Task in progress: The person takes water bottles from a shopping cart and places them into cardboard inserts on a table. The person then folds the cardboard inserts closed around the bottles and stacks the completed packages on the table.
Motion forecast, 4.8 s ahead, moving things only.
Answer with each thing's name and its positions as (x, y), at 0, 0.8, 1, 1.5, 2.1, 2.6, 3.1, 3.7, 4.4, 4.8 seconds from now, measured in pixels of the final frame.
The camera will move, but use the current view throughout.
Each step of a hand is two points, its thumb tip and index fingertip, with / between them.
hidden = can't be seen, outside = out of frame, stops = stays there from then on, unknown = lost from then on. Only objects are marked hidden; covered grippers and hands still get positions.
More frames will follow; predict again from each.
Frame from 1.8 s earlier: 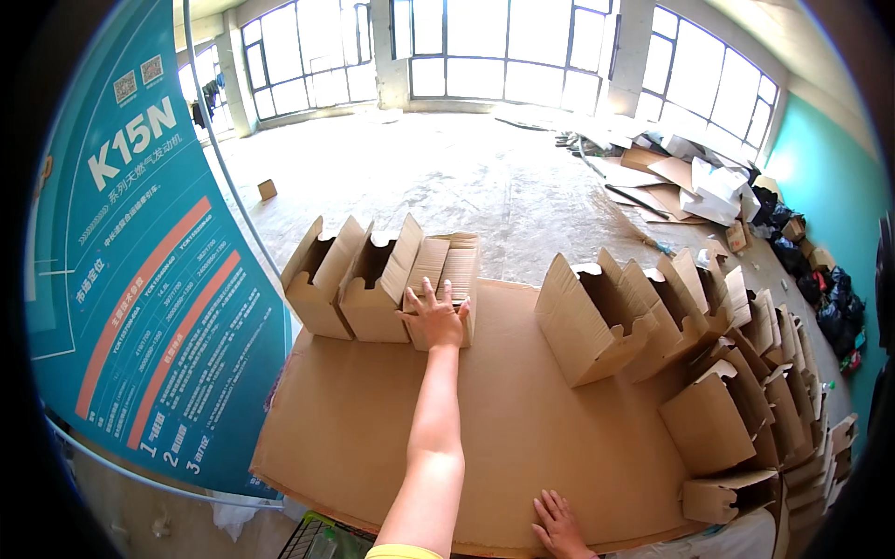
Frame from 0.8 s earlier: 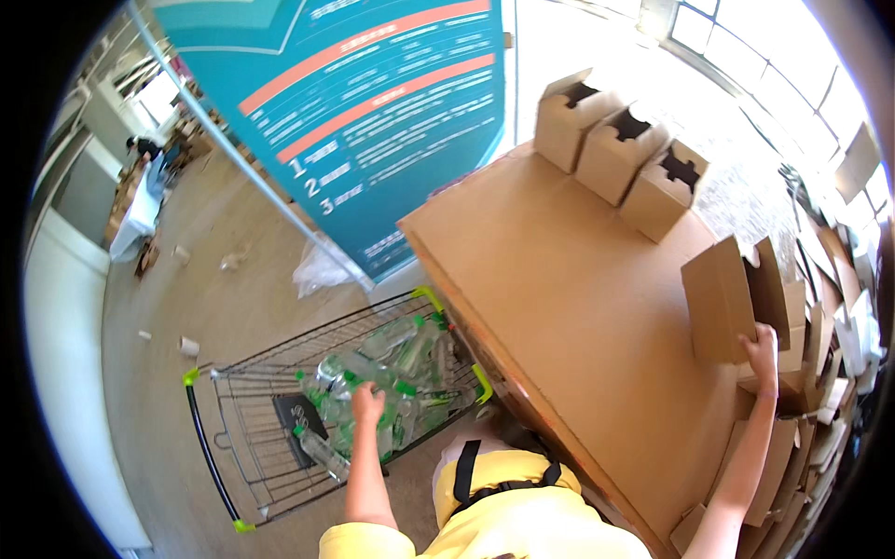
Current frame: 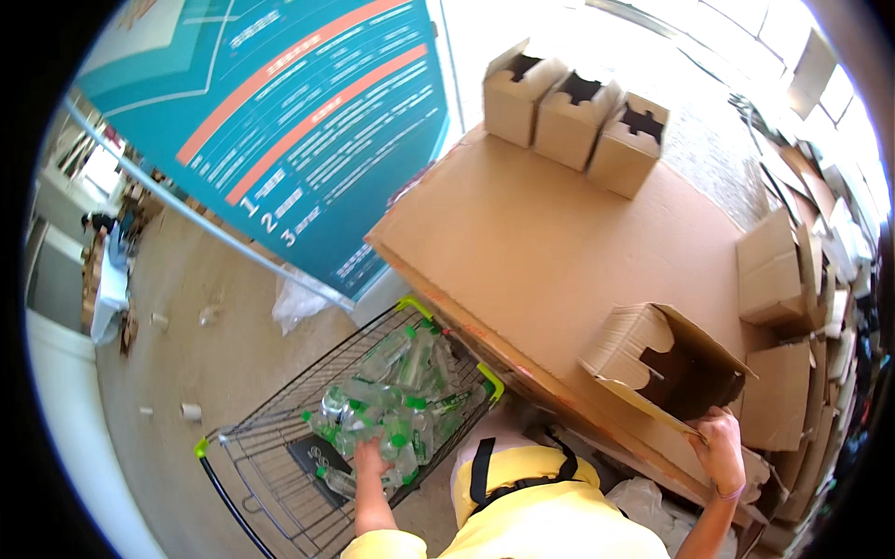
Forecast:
brown cardboard box: (666, 366) (677, 397) (684, 390) (691, 382) (688, 376) (677, 373) (673, 377) (679, 377) (697, 385) (692, 386)
clear water bottle with green cap: (380, 450) (690, 357) (672, 389) (639, 379) (676, 380) stops
clear water bottle with green cap: hidden hidden hidden hidden hidden hidden (416, 429) (407, 428) (718, 369) (697, 399)
left hand: (392, 467)/(373, 439) (690, 405)/(703, 334) (649, 407)/(674, 363) (632, 376)/(637, 372) (634, 315)/(641, 296) (428, 430)/(408, 417) (432, 424)/(413, 411) (428, 425)/(421, 409) (679, 351)/(675, 331) (692, 375)/(688, 361)
right hand: (687, 440)/(687, 430) (669, 452)/(674, 454) (670, 448)/(679, 451) (668, 453)/(671, 454) (682, 444)/(690, 443) (698, 438)/(709, 435) (700, 443)/(710, 439) (692, 445)/(701, 441) (683, 449)/(686, 449) (678, 450)/(681, 452)

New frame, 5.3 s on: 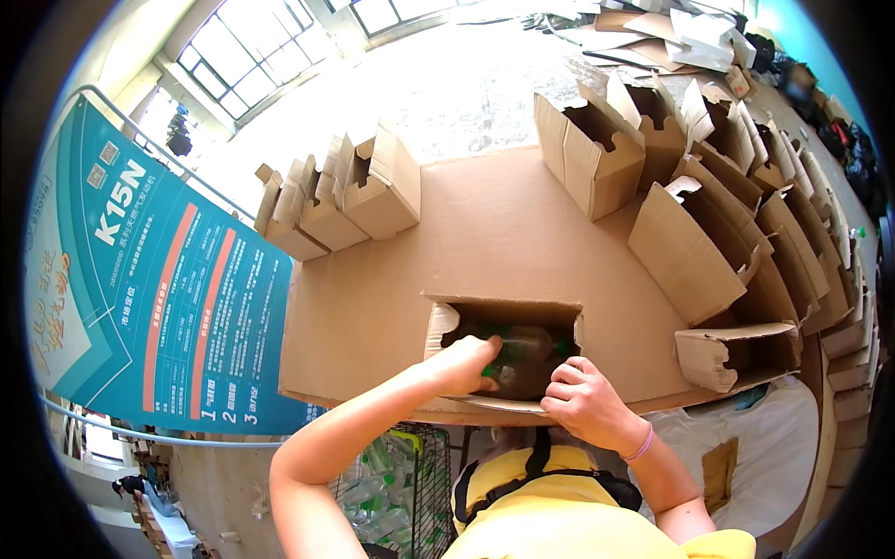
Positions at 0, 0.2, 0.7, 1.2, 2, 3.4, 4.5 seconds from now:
brown cardboard box: (505, 355) (504, 357) (507, 355) (494, 355) (500, 357) (459, 269) (428, 158)
left hand: (491, 386)/(489, 355) (470, 367)/(477, 353) (467, 378)/(470, 376) (445, 394)/(434, 346) (480, 365)/(493, 316) (516, 318)/(489, 293) (461, 175)/(447, 159)
right hand: (552, 409)/(556, 411) (549, 409)/(552, 410) (547, 409)/(551, 411) (561, 405)/(574, 374) (578, 361)/(589, 343) (531, 302)/(515, 289) (610, 327)/(613, 304)

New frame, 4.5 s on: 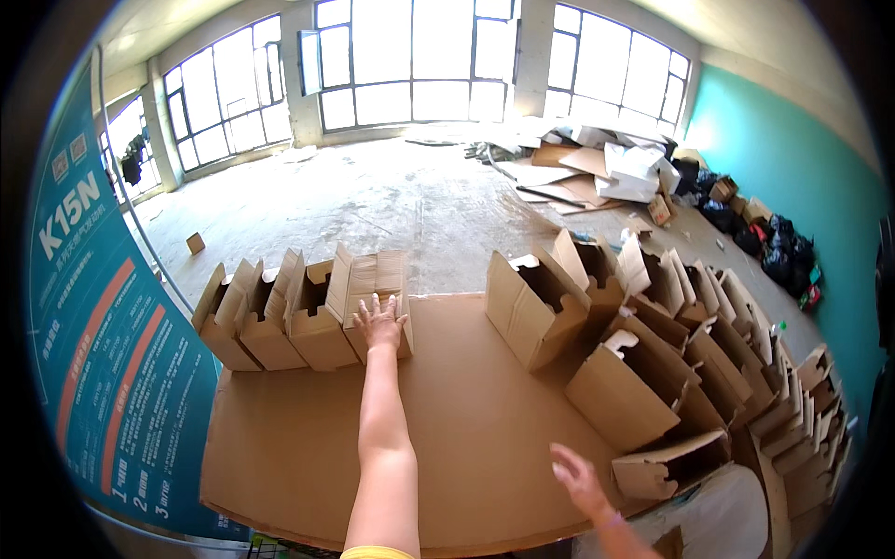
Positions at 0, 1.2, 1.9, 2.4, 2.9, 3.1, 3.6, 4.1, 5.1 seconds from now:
brown cardboard box: (536, 307) (446, 458) (443, 515) (444, 522) (457, 514) (451, 515) (454, 518) (448, 526) (447, 515)
clear water bottle with green cap: hidden hidden outside outside outside outside (475, 519) (448, 505) (458, 511)
left hand: (405, 318)/(392, 299) outside outside outside outside outside/(229, 552) (464, 545)/(463, 498) (445, 511)/(446, 501) outside
right hand: (554, 465)/(553, 445) (513, 475)/(510, 469) (525, 543)/(517, 536) (507, 556)/(498, 550) (513, 552)/(510, 547) (507, 553)/(508, 549) (509, 551)/(516, 548) outside/(501, 558) (526, 543)/(522, 532)

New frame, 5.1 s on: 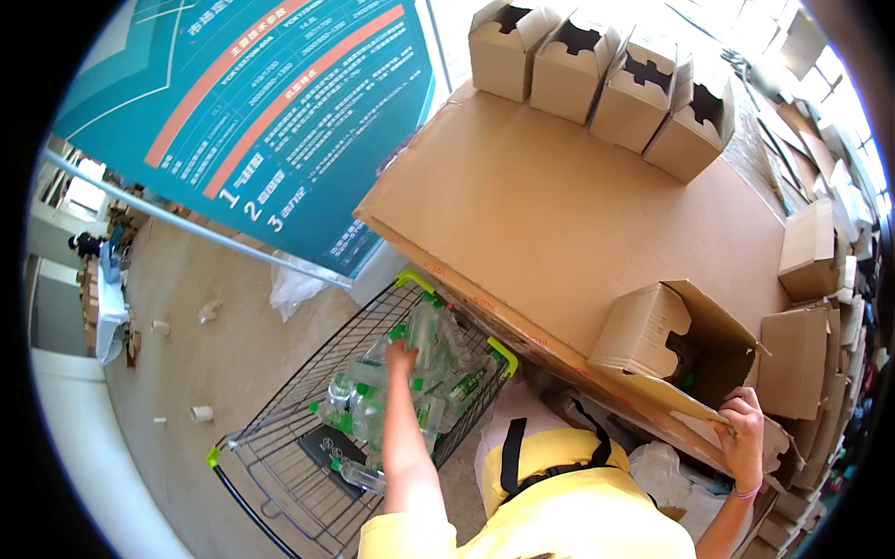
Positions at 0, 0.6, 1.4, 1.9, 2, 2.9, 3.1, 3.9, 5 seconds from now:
brown cardboard box: (675, 356) (683, 360) (717, 366) (730, 375) (730, 374) (723, 365) (717, 366) (695, 357) (713, 296)
clear water bottle with green cap: (410, 342) (420, 337) (697, 342) (635, 373) (626, 369) (616, 366) (630, 371) hidden hidden
left hand: (417, 348)/(403, 342) (431, 340)/(413, 339) (692, 417)/(716, 313) (627, 393)/(640, 371) (620, 391)/(627, 370) (610, 381)/(621, 364) (630, 374)/(631, 364) (685, 307)/(705, 262) (685, 378)/(705, 334)
right hand: (710, 429)/(718, 417) (700, 435)/(706, 428) (691, 429)/(702, 429) (690, 428)/(696, 428) (688, 429)/(696, 429) (687, 424)/(699, 423) (689, 421)/(700, 419) (714, 384)/(740, 370) (743, 259)/(728, 246)

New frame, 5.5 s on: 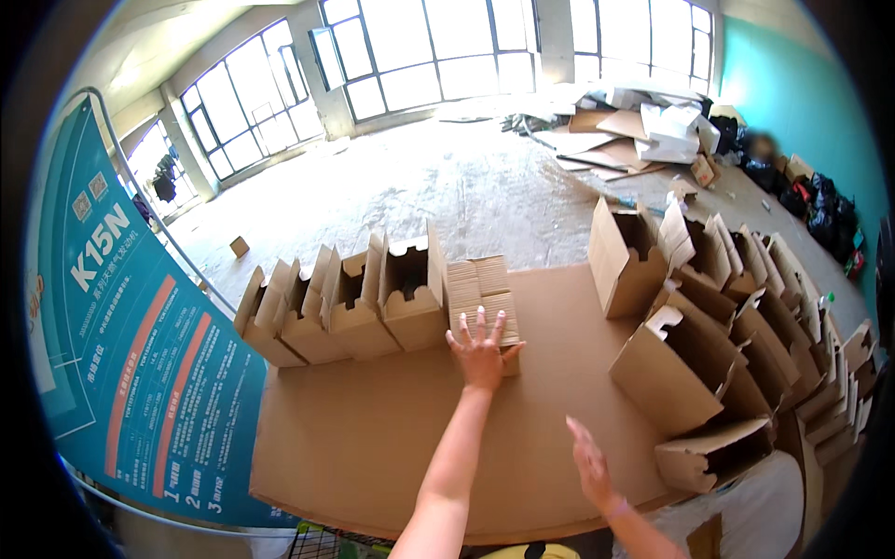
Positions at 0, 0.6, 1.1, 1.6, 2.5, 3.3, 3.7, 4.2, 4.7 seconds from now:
brown cardboard box: (482, 307) (469, 284) (476, 291) stops
brown cardboard box: (673, 369) (673, 369) (675, 366) (503, 466) (474, 513) (460, 515) (464, 513) (466, 512) (468, 503)
clear water bottle with green cap: hidden hidden hidden hidden outside outside (493, 506) (490, 489) (469, 502)
left hand: (523, 343)/(502, 314) (492, 321)/(476, 290) (364, 484)/(355, 469) outside outside/(414, 556) outside/(296, 538) (472, 536)/(471, 490) (470, 498)/(475, 490) (350, 528)/(339, 508)
right hand: (576, 446)/(570, 423) (659, 439)/(679, 401) (676, 396)/(687, 383) (547, 510)/(555, 504) (532, 548)/(527, 541) (519, 552)/(518, 538) (525, 549)/(532, 542) (528, 548)/(530, 545) (533, 538)/(538, 531)

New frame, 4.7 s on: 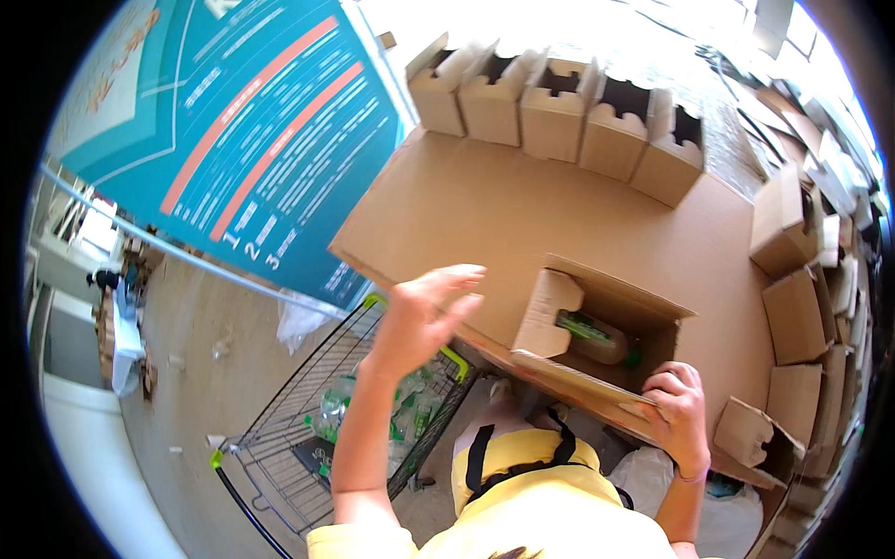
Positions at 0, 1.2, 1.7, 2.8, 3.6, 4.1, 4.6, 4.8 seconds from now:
brown cardboard box: (601, 335) (601, 339) (596, 333) (598, 335) (609, 336) (594, 342) (602, 331) (630, 333)
clear water bottle with green cap: hidden (376, 397) (329, 329) (563, 358) (603, 370) hidden hidden hidden
left hand: (471, 306)/(472, 277) (361, 385)/(369, 388) (313, 350)/(328, 300) (571, 368)/(577, 362) (562, 358)/(574, 314) (560, 300)/(581, 269) (532, 402)/(580, 366) (589, 415)/(622, 374)
right hand: (637, 407)/(646, 401) (643, 415)/(646, 406) (631, 407)/(634, 401) (620, 411)/(627, 413) (630, 405)/(661, 370) (649, 368)/(690, 357) (682, 322)/(678, 312) (698, 303)/(693, 294)

